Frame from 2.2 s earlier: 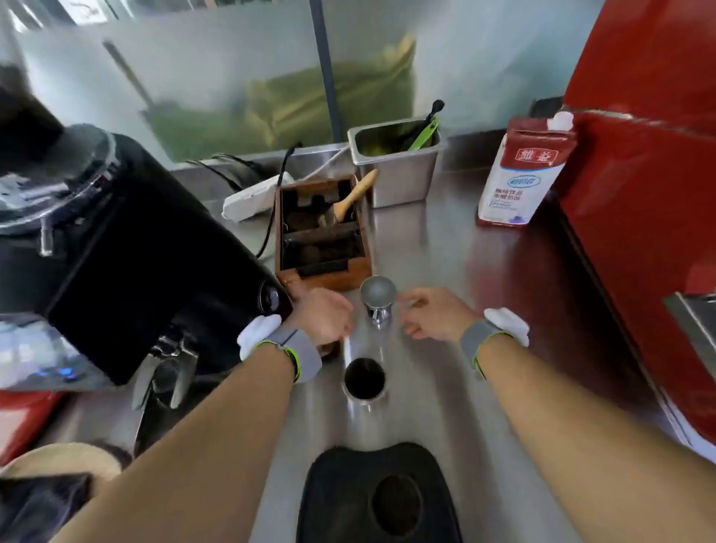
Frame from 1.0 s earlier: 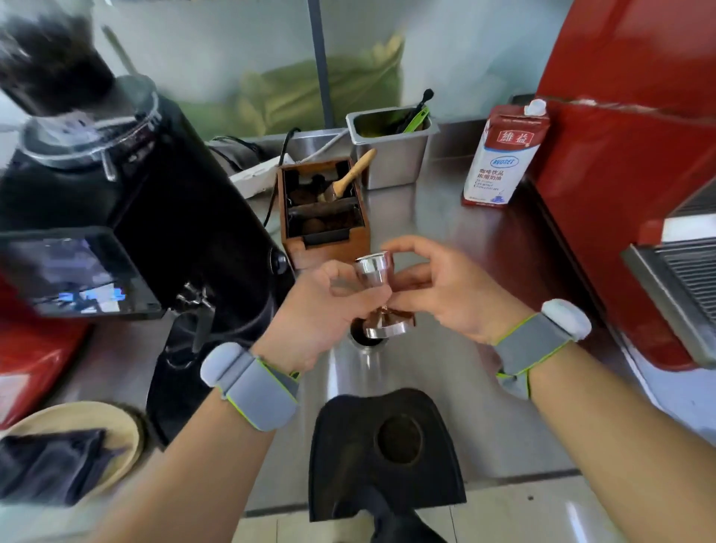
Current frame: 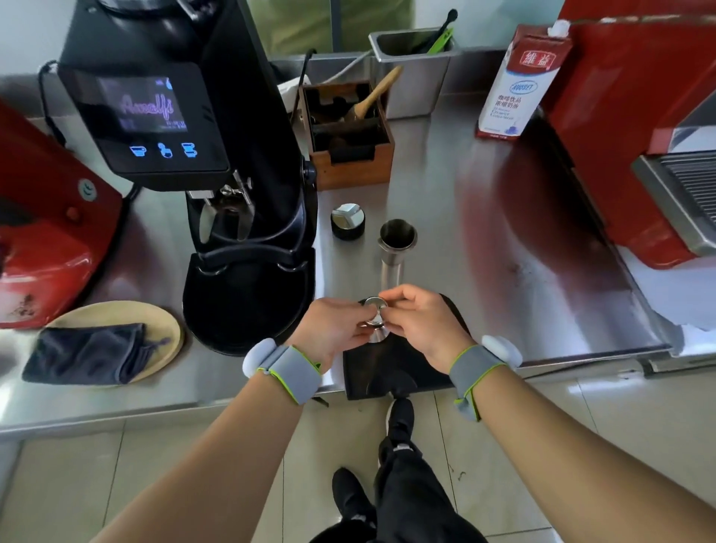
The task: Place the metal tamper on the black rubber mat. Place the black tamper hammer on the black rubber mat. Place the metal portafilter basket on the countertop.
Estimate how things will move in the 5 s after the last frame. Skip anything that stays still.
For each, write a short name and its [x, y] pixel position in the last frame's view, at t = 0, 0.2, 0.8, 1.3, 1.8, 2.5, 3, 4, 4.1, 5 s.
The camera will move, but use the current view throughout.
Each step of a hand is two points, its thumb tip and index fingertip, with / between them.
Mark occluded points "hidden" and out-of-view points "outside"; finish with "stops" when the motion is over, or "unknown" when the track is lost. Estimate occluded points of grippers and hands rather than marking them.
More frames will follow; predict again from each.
black round tamper hammer: [348, 222] [348, 222] [351, 218] [368, 178] [444, 256] [429, 328] [439, 328] hidden hidden hidden
metal portafilter basket cup: [396, 241] [396, 241] [396, 241] [396, 241] [396, 241] [396, 241] [396, 241] [413, 198] [426, 171] [443, 116]
left hand: [374, 313]/[374, 319] [368, 296]/[363, 305] [359, 224]/[345, 190] [395, 181]/[363, 160] [461, 271]/[439, 235] [445, 341]/[410, 312] [441, 349]/[417, 303] [422, 213]/[412, 195] [438, 181]/[426, 159] [443, 122]/[435, 113]
right hand: [379, 312]/[377, 301] [389, 293]/[384, 282] [380, 216]/[371, 206] [379, 166]/[369, 164] [444, 276]/[423, 244] [438, 330]/[416, 309] [441, 336]/[426, 309] [420, 217]/[420, 191] [433, 187]/[435, 162] [444, 124]/[450, 116]

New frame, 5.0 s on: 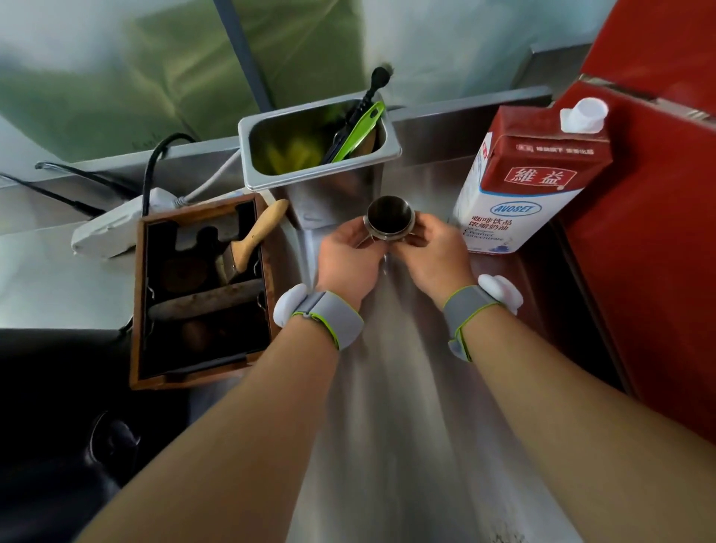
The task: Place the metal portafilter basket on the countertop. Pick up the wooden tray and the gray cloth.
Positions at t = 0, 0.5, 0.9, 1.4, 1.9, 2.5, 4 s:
left hand: [384, 246]/[373, 224] [366, 373]/[366, 351] outside outside outside outside outside
right hand: [387, 246]/[399, 223] [405, 356]/[413, 352] outside outside outside outside outside

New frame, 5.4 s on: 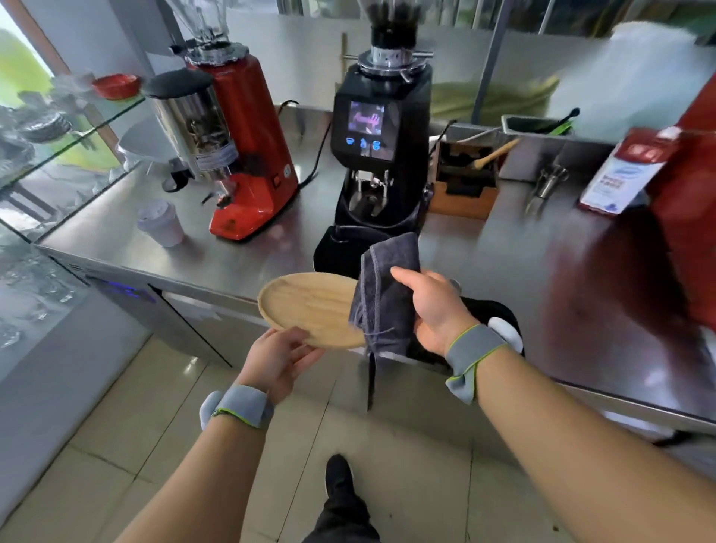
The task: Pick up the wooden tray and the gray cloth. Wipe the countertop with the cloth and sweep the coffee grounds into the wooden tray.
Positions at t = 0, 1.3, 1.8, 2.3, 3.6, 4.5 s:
oval wooden tray: [320, 310] [571, 365] [587, 353] [588, 354] [589, 465] [571, 445]
gray cloth: [386, 293] outside [664, 239] [631, 256] [637, 347] [666, 384]
left hand: [308, 335]/[307, 323] [558, 380]/[555, 362] [583, 367]/[571, 349] [587, 369]/[571, 352] [575, 487]/[564, 460] [573, 474]/[561, 447]
right hand: [389, 270]/[381, 270] [686, 286]/[674, 286] [635, 263]/[637, 266] [583, 280]/[578, 267] [585, 359]/[570, 336] [594, 402]/[574, 380]

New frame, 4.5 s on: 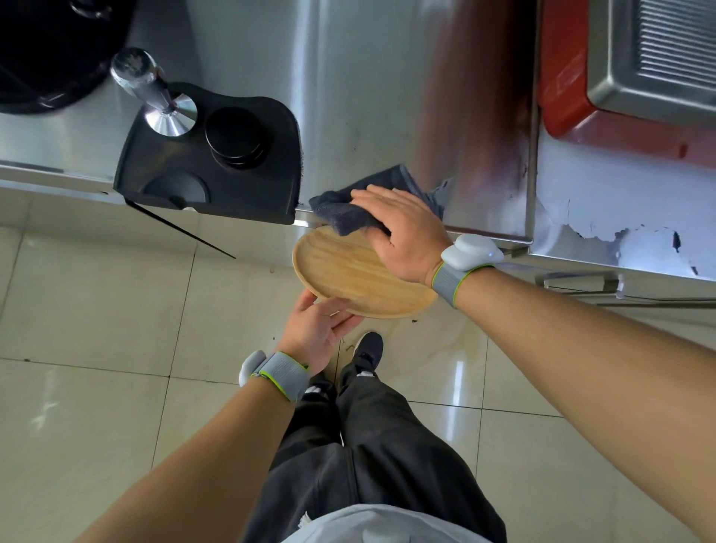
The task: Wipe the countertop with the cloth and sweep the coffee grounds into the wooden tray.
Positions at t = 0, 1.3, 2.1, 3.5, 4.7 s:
oval wooden tray: [364, 272] [350, 274] [383, 213] [180, 28] outside
gray cloth: [371, 199] [342, 215] [420, 148] [193, 60] outside
left hand: [349, 304]/[342, 279] [337, 309]/[329, 283] [351, 219]/[369, 222] [74, 47]/[86, 47] outside
right hand: [365, 226]/[353, 201] [352, 203]/[353, 209] [434, 170]/[420, 138] [304, 31]/[291, 10] outside

